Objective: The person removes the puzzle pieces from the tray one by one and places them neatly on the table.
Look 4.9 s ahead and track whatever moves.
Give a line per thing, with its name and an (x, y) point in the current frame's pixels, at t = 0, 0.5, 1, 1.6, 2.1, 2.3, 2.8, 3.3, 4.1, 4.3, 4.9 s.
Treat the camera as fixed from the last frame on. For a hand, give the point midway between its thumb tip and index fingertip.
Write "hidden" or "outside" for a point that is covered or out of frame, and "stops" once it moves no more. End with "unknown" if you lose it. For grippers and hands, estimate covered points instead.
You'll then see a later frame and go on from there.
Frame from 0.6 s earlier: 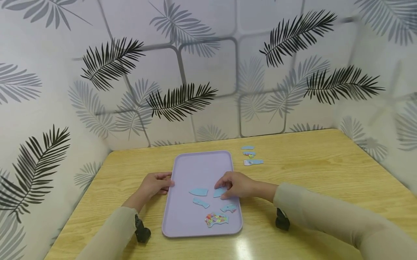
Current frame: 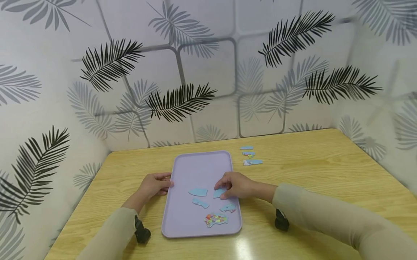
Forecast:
light blue triangular puzzle piece: (220, 193) (220, 192) (219, 191) (224, 186) (236, 178) (241, 176) (252, 173) (255, 172) stops
right hand: (219, 188) (219, 188) (219, 186) (223, 182) (234, 175) (239, 173) (249, 169) stops

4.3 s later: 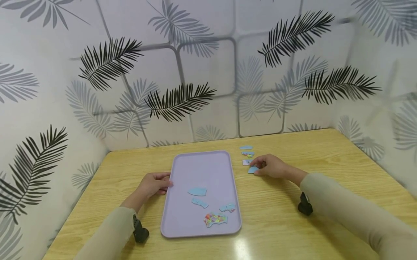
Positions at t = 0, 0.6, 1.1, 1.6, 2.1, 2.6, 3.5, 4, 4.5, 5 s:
right hand: (250, 166) (250, 166) (250, 166) (250, 166) (243, 166) (228, 175) (205, 185) (202, 188) stops

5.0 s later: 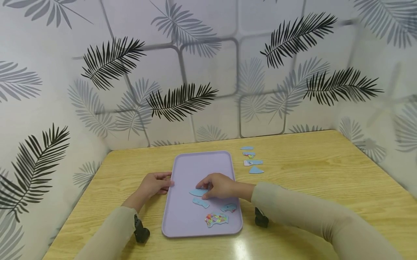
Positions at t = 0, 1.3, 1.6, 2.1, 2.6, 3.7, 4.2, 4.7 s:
light blue tapered puzzle piece: (199, 193) (207, 187) (214, 182) (229, 177) (243, 178) (257, 178) stops
right hand: (202, 188) (208, 183) (215, 178) (229, 175) (242, 175) (254, 175) stops

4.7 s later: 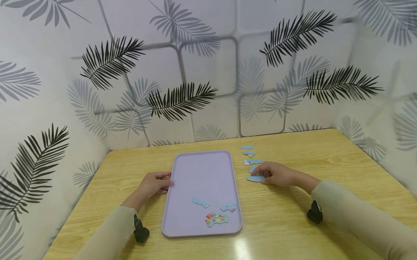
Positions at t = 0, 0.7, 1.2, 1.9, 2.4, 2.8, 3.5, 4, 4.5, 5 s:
right hand: (254, 174) (254, 175) (254, 175) (247, 172) (232, 176) (216, 183) (204, 196) stops

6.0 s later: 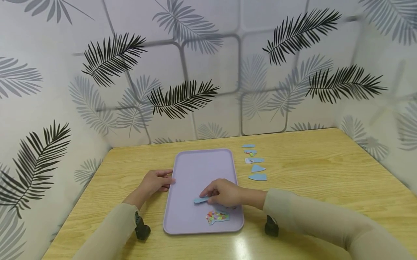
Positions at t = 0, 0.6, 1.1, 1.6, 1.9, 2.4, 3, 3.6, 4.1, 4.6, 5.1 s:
light blue narrow puzzle piece: (203, 199) (211, 190) (227, 181) (243, 179) (250, 181) (259, 184) (262, 185) stops
right hand: (206, 194) (215, 186) (228, 178) (244, 176) (250, 178) (258, 180) stops

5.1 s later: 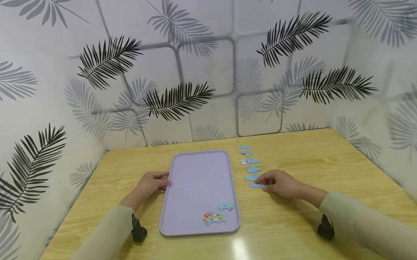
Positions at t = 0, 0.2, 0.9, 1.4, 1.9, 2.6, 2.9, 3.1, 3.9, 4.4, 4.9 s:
right hand: (256, 181) (256, 181) (252, 179) (243, 183) (233, 190) (226, 199) stops

